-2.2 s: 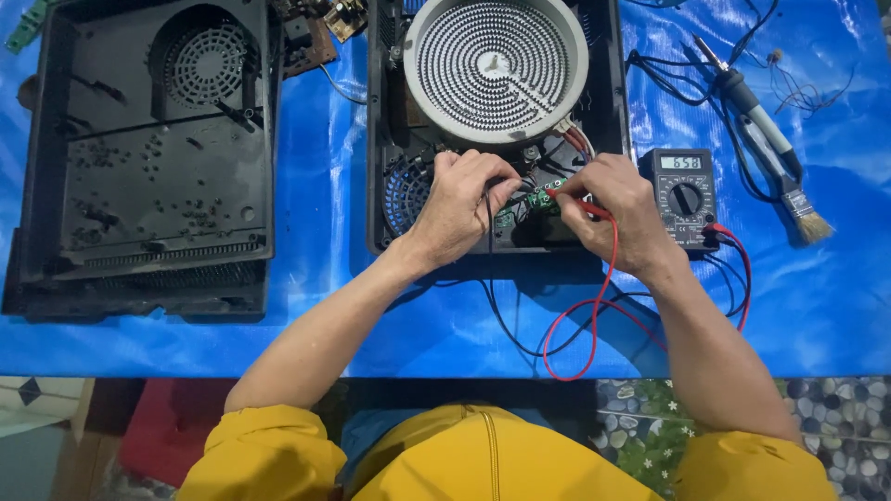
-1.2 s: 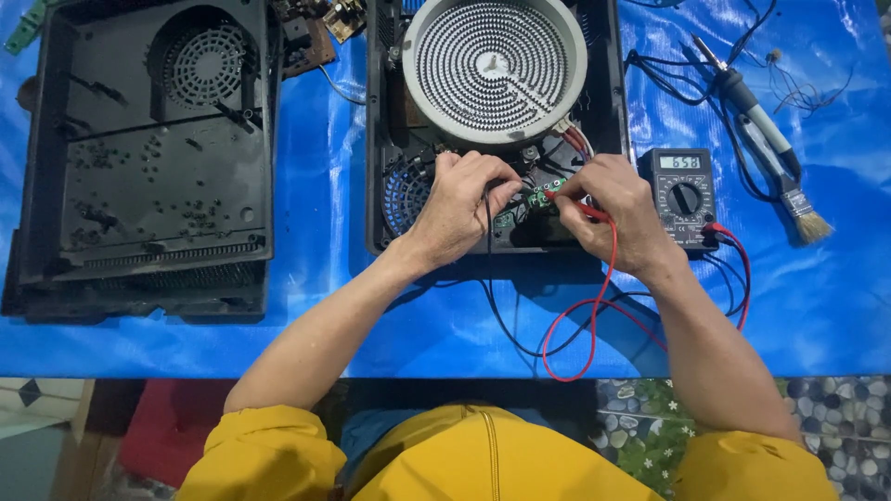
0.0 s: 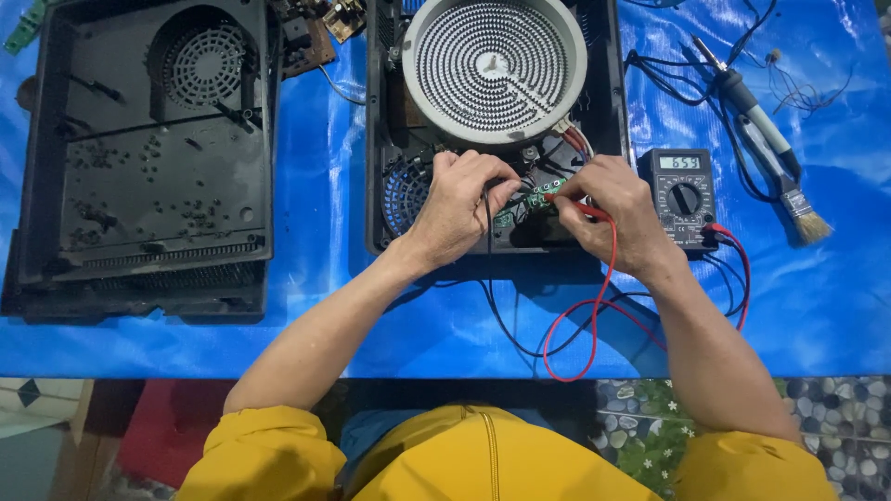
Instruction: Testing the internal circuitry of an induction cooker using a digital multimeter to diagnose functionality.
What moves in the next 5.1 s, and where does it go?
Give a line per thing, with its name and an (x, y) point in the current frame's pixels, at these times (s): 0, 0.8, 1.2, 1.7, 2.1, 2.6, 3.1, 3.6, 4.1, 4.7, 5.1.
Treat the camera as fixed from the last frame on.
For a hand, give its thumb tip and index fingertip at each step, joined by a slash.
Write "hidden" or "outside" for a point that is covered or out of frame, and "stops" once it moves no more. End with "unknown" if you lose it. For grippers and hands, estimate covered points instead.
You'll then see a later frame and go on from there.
red multimeter probe: (578, 206) (577, 203) (576, 205) (574, 206) (578, 206) (578, 204) (596, 195) (596, 195) (598, 194) stops
black multimeter probe: (498, 182) (499, 181) (499, 182) (500, 184) (498, 182) (497, 182) (503, 191) (504, 189) (504, 188) (479, 173) (478, 173)
left hand: (521, 184)/(517, 183) (521, 182)/(516, 182) (522, 184)/(518, 183) (522, 185)/(517, 187) (520, 183)/(516, 184) (519, 180)/(517, 185) (528, 194)/(524, 193) (527, 196)/(526, 192) (526, 194)/(524, 190) (507, 167)/(508, 170) (505, 165)/(504, 171)
right hand: (555, 195)/(560, 200) (556, 193)/(557, 195) (554, 197)/(557, 201) (554, 200)/(554, 202) (556, 197)/(558, 200) (556, 194)/(557, 197) (568, 181)/(577, 187) (569, 182)/(578, 185) (576, 178)/(583, 188) (580, 163)/(597, 179) (578, 166)/(596, 178)

